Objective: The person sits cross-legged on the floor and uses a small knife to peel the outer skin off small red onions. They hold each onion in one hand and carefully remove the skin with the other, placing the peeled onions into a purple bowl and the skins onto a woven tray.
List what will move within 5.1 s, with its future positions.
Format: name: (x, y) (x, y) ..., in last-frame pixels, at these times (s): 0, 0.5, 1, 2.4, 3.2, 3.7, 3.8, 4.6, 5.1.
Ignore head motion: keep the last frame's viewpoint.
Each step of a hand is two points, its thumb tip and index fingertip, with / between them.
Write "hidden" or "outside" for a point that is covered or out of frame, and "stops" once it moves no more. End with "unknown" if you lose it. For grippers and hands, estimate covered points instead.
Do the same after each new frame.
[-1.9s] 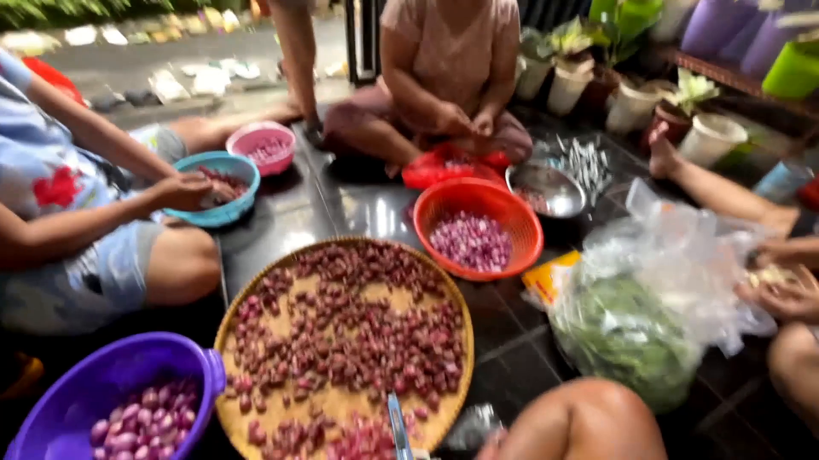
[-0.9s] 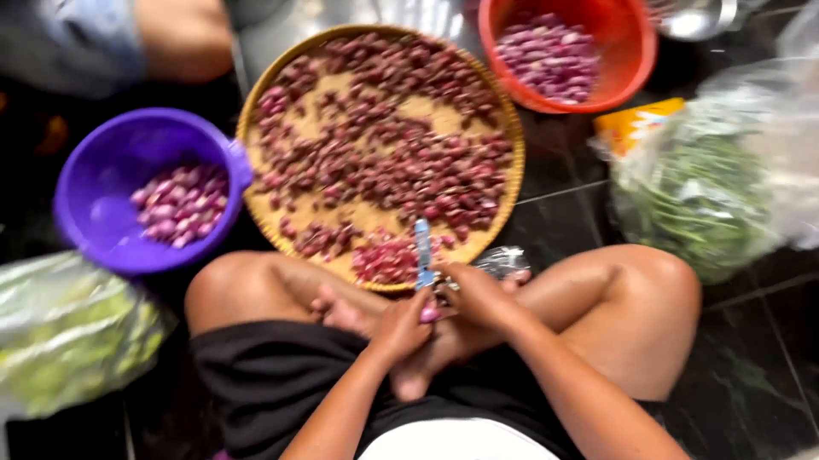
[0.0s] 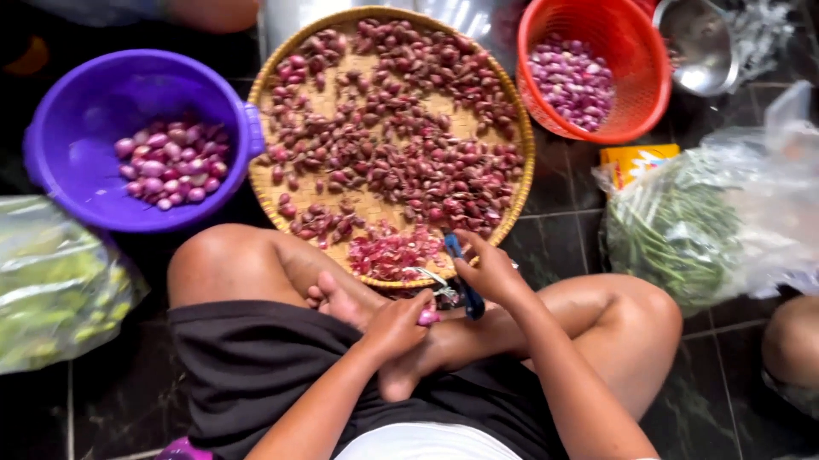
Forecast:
blue utility knife: (463, 275) (430, 304) (457, 309) (461, 327) (467, 340) (452, 346) (458, 347) (458, 349) (457, 323)
right hand: (458, 264)/(457, 236) (417, 318)/(426, 296) (431, 315)/(431, 296) (451, 331)/(439, 301) (434, 346)/(419, 326) (424, 347)/(412, 322) (432, 348)/(420, 325) (431, 349)/(417, 327) (444, 324)/(435, 302)

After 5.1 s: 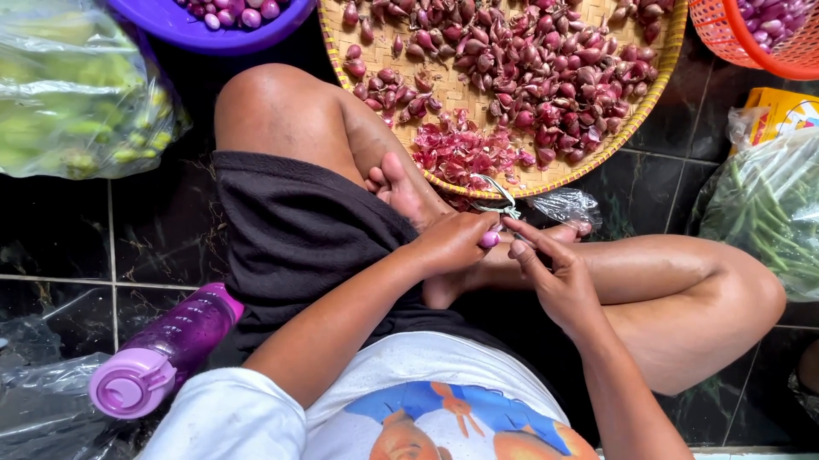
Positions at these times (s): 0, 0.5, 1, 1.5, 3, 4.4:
blue utility knife: (531, 248) (536, 241) (541, 239) (537, 239) (515, 225) (523, 238)
shiny purple shallot: (489, 239) (491, 232) (487, 230) (489, 216) (486, 227) (487, 228)
left hand: (489, 243)/(490, 234) (488, 241)/(492, 216) (486, 234)/(488, 217) (493, 226)/(490, 206) (487, 226)/(488, 218) (489, 227)/(492, 215)
right hand: (514, 244)/(510, 219) (488, 242)/(495, 223) (495, 230)/(499, 224) (491, 222)/(499, 213) (494, 221)/(495, 220) (494, 237)/(489, 213)

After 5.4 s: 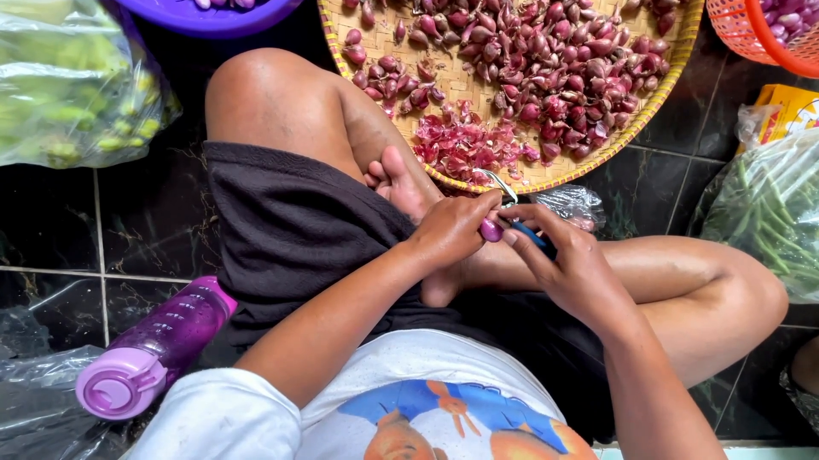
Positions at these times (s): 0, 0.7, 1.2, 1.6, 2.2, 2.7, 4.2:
blue utility knife: (530, 238) (536, 230) (525, 246) (517, 259) (519, 252) (512, 256) (510, 253)
shiny purple shallot: (490, 230) (498, 221) (486, 217) stops
right hand: (505, 234)/(501, 210) (505, 234)/(498, 209) (531, 223)/(507, 194) (491, 246)/(499, 213) (496, 240)/(503, 210) (491, 240)/(498, 215) (487, 240)/(493, 214)

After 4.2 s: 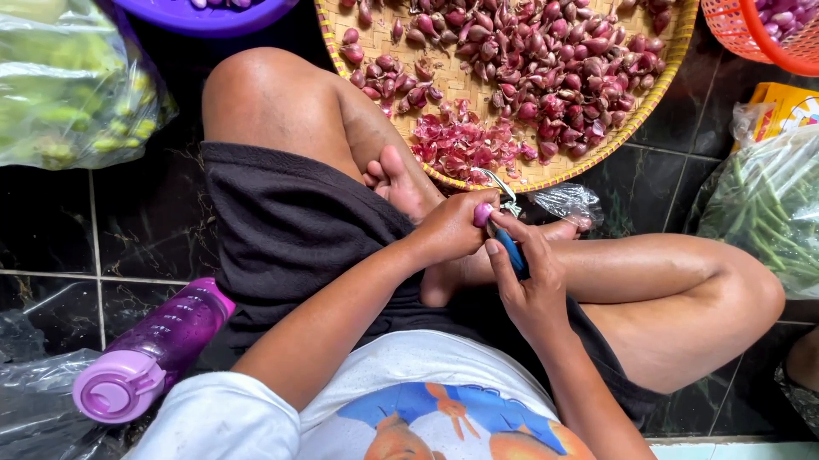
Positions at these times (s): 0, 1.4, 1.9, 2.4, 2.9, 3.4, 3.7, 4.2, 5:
blue utility knife: (511, 252) (523, 252) (529, 257) (522, 254) (521, 256) (545, 239) (525, 249) (533, 226) outside
shiny purple shallot: (482, 215) (487, 223) (487, 228) (488, 229) (488, 230) (489, 229) (490, 230) (490, 226) outside
right hand: (488, 238)/(494, 213) (492, 245)/(493, 214) (497, 244)/(490, 221) (493, 248)/(491, 222) (491, 250)/(493, 221) (514, 230)/(512, 209) (497, 241)/(496, 206) (507, 220)/(503, 200) outside

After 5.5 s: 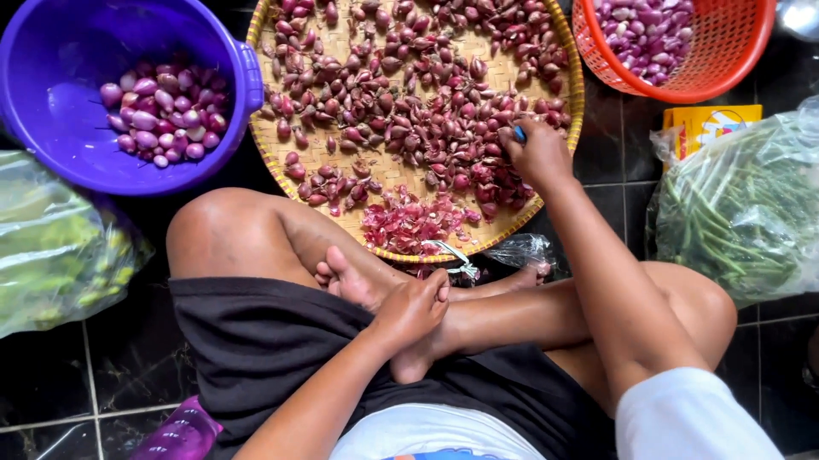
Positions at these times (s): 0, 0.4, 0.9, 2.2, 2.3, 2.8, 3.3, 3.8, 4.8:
blue utility knife: (521, 134) (511, 138) (471, 201) (502, 161) (526, 139) (535, 127) (480, 293) (472, 310) (456, 328)
unpeeled reddish-brown shallot: hidden hidden hidden hidden hidden (514, 128) (442, 295) (433, 296) (435, 296)
right hand: (502, 143)/(512, 130) (503, 155)/(505, 128) (444, 206)/(439, 190) (486, 175)/(481, 159) (510, 155)/(505, 139) (506, 134)/(516, 121) (447, 303)/(445, 281) (442, 304)/(436, 288) (430, 323)/(433, 297)

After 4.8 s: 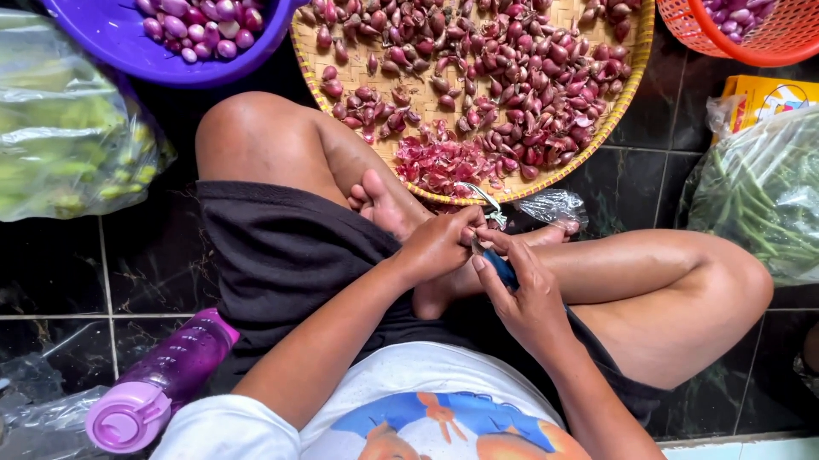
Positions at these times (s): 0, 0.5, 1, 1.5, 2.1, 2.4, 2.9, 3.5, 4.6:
blue utility knife: (496, 266) (497, 264) (497, 259) (497, 259) (503, 268) (500, 261) (492, 256) hidden (507, 246)
left hand: (474, 242)/(485, 233) (474, 245)/(482, 235) (474, 240)/(484, 236) (472, 244)/(484, 233) (473, 243)/(483, 235) (475, 245)/(482, 238) (473, 245)/(484, 234) (476, 241)/(480, 243) (473, 240)/(490, 169)
right hand: (470, 258)/(476, 233) (471, 254)/(478, 231) (474, 251)/(480, 234) (471, 249)/(481, 231) (474, 256)/(475, 235) (477, 251)/(480, 232) (476, 255)/(474, 233) (502, 229)/(493, 202) (465, 234)/(463, 223)

